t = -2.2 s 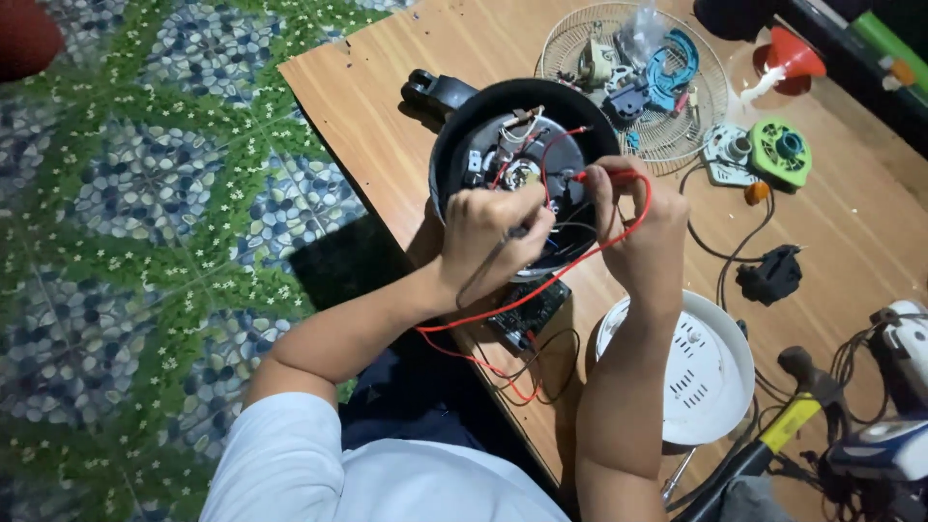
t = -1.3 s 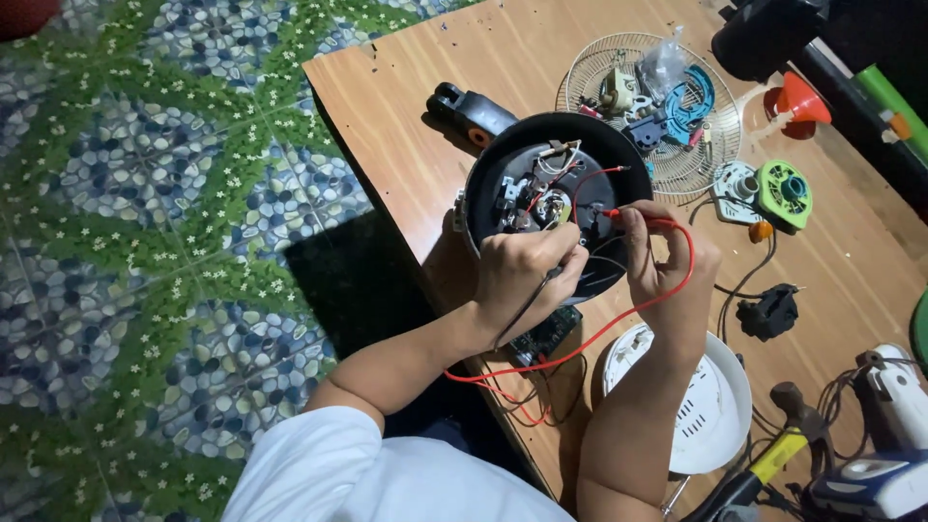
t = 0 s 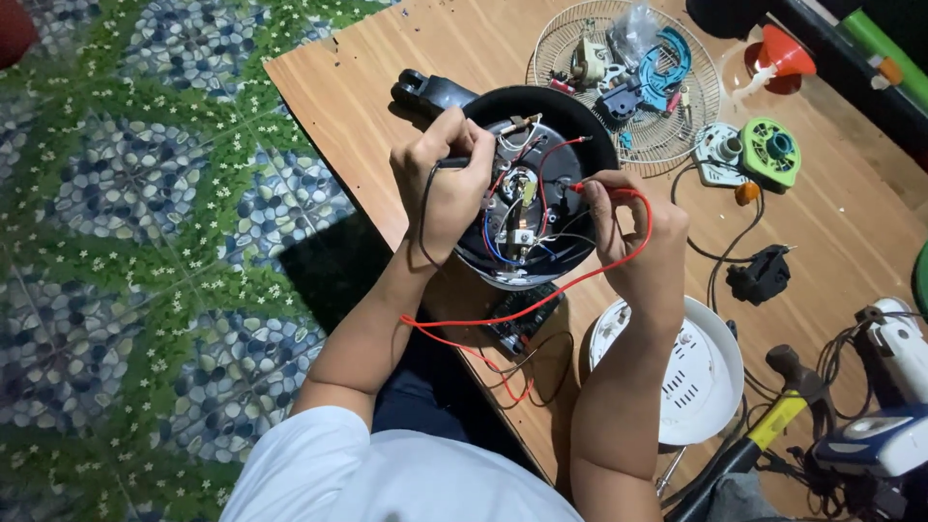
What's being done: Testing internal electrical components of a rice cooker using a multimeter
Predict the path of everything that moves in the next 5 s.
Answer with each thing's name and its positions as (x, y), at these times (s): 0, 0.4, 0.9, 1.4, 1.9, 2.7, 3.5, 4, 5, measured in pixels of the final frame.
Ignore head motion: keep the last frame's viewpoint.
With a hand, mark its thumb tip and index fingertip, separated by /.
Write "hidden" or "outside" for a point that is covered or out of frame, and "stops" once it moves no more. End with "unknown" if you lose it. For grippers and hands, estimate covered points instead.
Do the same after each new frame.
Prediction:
black multimeter probe: (457, 162) (464, 164) (462, 163) (468, 163) (467, 163) (467, 171) (486, 182) (483, 180) (454, 202)
left hand: (472, 120)/(465, 167) (477, 125)/(470, 169) (479, 128)/(470, 168) (477, 131)/(473, 169) (484, 131)/(477, 170) (493, 139)/(485, 177) (498, 152)/(490, 189) (495, 151)/(488, 190) (468, 164)/(459, 211)

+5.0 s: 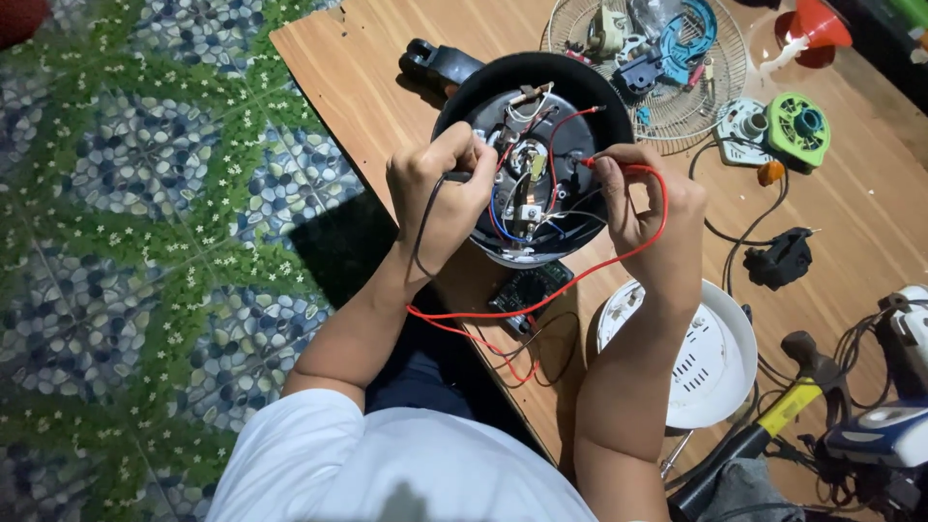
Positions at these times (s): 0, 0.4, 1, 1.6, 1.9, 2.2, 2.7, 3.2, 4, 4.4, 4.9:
red multimeter probe: (599, 164) (598, 165) (585, 191) stops
black multimeter probe: (460, 175) (460, 176) (464, 175) (458, 210) (476, 199) (478, 196) (480, 201) (471, 203) (469, 200) (462, 197) (430, 217)
left hand: (474, 135)/(464, 184) (476, 137)/(468, 186) (478, 138)/(470, 186) (487, 158)/(475, 213) (490, 162)/(478, 208) (492, 164)/(481, 208) (488, 166)/(478, 209) (485, 165)/(475, 213) (481, 165)/(476, 210) (477, 159)/(470, 210) (447, 158)/(442, 226)
right hand: (607, 158)/(598, 159) (608, 160)/(598, 161) (586, 183)/(582, 188) (595, 180)/(590, 184) stops

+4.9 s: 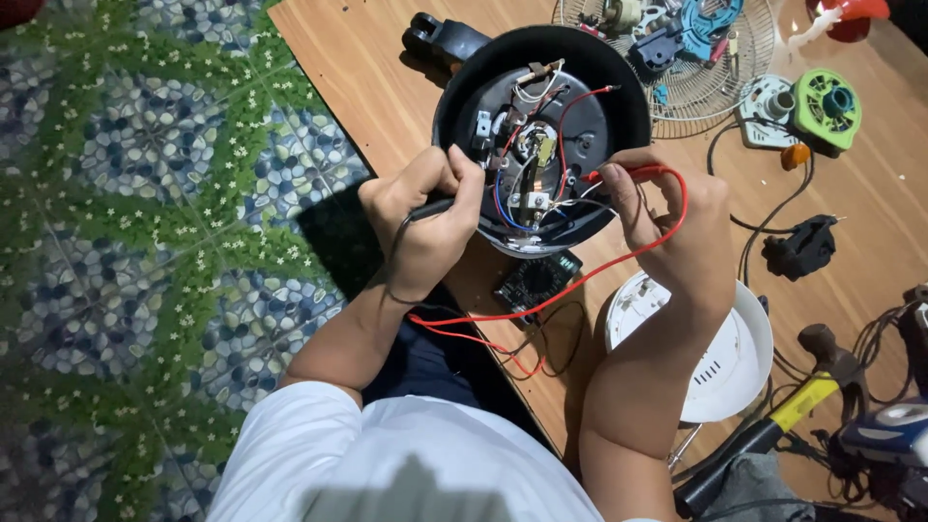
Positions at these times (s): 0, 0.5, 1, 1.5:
red multimeter probe: (605, 174) (603, 177) (606, 175) (626, 167)
black multimeter probe: (434, 207) (475, 195) stops
left hand: (452, 144)/(446, 217) (490, 146)/(475, 197) (490, 146)/(478, 198) (498, 150)/(493, 172)
right hand: (615, 170)/(607, 173) (615, 171)/(608, 172) (614, 168)/(606, 171) (640, 155)/(634, 155)

